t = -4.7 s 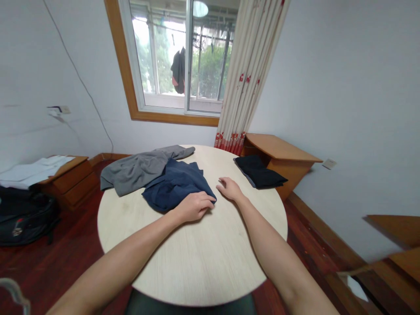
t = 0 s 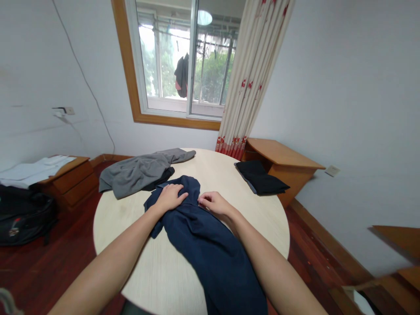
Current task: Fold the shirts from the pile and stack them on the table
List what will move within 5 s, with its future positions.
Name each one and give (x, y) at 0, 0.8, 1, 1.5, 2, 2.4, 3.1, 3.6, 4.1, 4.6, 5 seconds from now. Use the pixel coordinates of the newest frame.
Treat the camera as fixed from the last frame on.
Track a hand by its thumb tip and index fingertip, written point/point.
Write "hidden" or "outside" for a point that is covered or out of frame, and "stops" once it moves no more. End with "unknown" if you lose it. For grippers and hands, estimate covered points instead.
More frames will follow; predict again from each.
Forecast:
navy blue short-sleeved shirt: (207, 236) (206, 237) (206, 238) (217, 233) (218, 233) (217, 233) (214, 218) (217, 218) (212, 208) (190, 189) (190, 187)
left hand: (188, 193)/(185, 190) (182, 184)/(182, 180) (188, 187)/(189, 184) (193, 192)/(193, 196) (191, 198)/(191, 192) (186, 191)/(188, 190) (169, 176)/(170, 176) (216, 244)/(218, 229) (218, 231)/(212, 227) (182, 179)/(180, 184) (181, 178)/(180, 184)
right hand: (198, 201)/(198, 205) (196, 195)/(195, 195) (201, 189)/(200, 187) (232, 173)/(232, 176) unknown

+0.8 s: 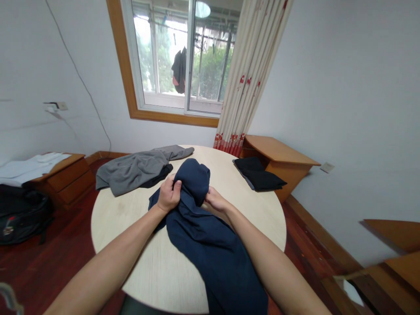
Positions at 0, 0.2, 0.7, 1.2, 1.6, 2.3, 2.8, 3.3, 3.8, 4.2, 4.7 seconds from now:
navy blue short-sleeved shirt: (205, 233) (205, 234) (216, 229) (216, 229) (216, 229) (213, 215) (215, 214) (210, 205) (189, 186) stops
left hand: (181, 181)/(181, 177) (187, 184)/(188, 181) (192, 189)/(192, 193) (190, 195)/(189, 189) (185, 188)/(187, 187) (168, 173)/(168, 173) (215, 239)/(217, 225) (216, 227)/(211, 223) (181, 176)/(178, 182) (180, 175)/(178, 181) (201, 208)/(203, 196)
right hand: (195, 192)/(194, 192) (200, 186)/(199, 184) (231, 169)/(231, 173) unknown

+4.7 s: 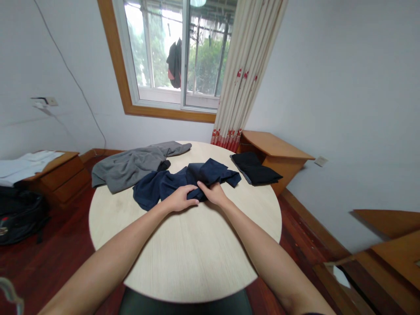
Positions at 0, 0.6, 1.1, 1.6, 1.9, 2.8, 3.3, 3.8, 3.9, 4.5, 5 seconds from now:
navy blue short-sleeved shirt: (187, 181) (186, 181) (188, 181) (189, 181) (189, 181) (209, 196) (193, 237) stops
left hand: (199, 202)/(201, 191) (195, 193)/(196, 192) (190, 183)/(189, 191) (186, 179)/(185, 187) (184, 177)/(183, 184) (116, 161)/(143, 174) (171, 176)/(169, 170) (170, 177)/(171, 178) (167, 172)/(167, 173) (169, 202)/(172, 203) (169, 193)/(166, 191)
right hand: (198, 182)/(196, 177) (203, 183)/(203, 176) (202, 182)/(204, 172) (204, 183)/(204, 175) (205, 183)/(205, 175) (272, 160)/(249, 163) (224, 179)/(222, 175) (230, 183)/(228, 177) (236, 177)/(233, 174) (225, 176)/(221, 174) (219, 180)/(221, 176)

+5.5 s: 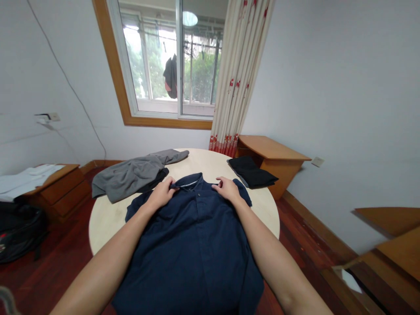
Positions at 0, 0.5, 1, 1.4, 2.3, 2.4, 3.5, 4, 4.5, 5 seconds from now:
navy blue short-sleeved shirt: (194, 243) (194, 243) (194, 244) (194, 245) (193, 242) (194, 242) (194, 235) (194, 237) (194, 233) (195, 233)
left hand: (177, 188)/(175, 188) (181, 186)/(185, 182) (178, 184)/(181, 185) (178, 184)/(179, 185) (171, 179)/(170, 181) (170, 178)/(170, 182) (190, 197)/(187, 186) (186, 194)/(181, 184) (176, 189)/(171, 182) (135, 186)/(136, 183)
right hand: (212, 187)/(215, 180) (203, 186)/(202, 184) (207, 182)/(205, 183) (209, 182)/(210, 184) (223, 173)/(220, 173) (223, 172)/(220, 172) (202, 191)/(203, 183) (201, 189)/(203, 181) (215, 182)/(217, 179) (248, 182)/(246, 176)

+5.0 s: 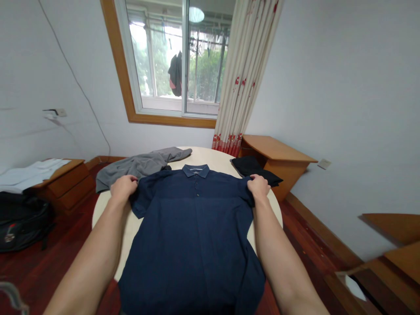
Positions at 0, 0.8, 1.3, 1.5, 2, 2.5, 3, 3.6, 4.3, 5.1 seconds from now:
left hand: (138, 182)/(138, 179) (140, 187)/(139, 184) (139, 179)/(137, 182) (133, 172)/(130, 172) (153, 173)/(153, 171) (180, 195)/(172, 183) (170, 185)/(160, 175) (171, 181)/(160, 170) (177, 189)/(173, 181) unknown
right hand: (251, 181)/(250, 176) (241, 189)/(238, 185) (238, 182)/(239, 181) (247, 176)/(246, 175) (244, 174)/(244, 168) (221, 185)/(224, 181) (225, 181)/(228, 176) (209, 190)/(210, 181) (222, 184)/(225, 179) (217, 187)/(220, 181)

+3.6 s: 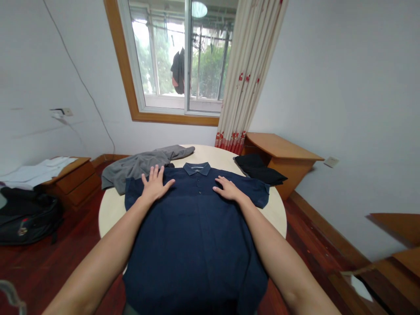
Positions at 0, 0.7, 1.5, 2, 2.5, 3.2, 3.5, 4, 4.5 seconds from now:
navy blue short-sleeved shirt: (198, 229) (198, 229) (198, 228) (199, 229) (199, 226) (199, 203) (200, 199) (201, 200) (200, 206)
left hand: (174, 179)/(163, 168) (180, 187)/(176, 180) unknown
right hand: (212, 189)/(213, 180) (224, 182)/(228, 177) (220, 186)/(222, 179) (214, 189)/(213, 183) (212, 183)/(214, 177) (210, 167)/(215, 162) (210, 163)/(215, 159) (197, 176)/(198, 170) (220, 192)/(221, 185)

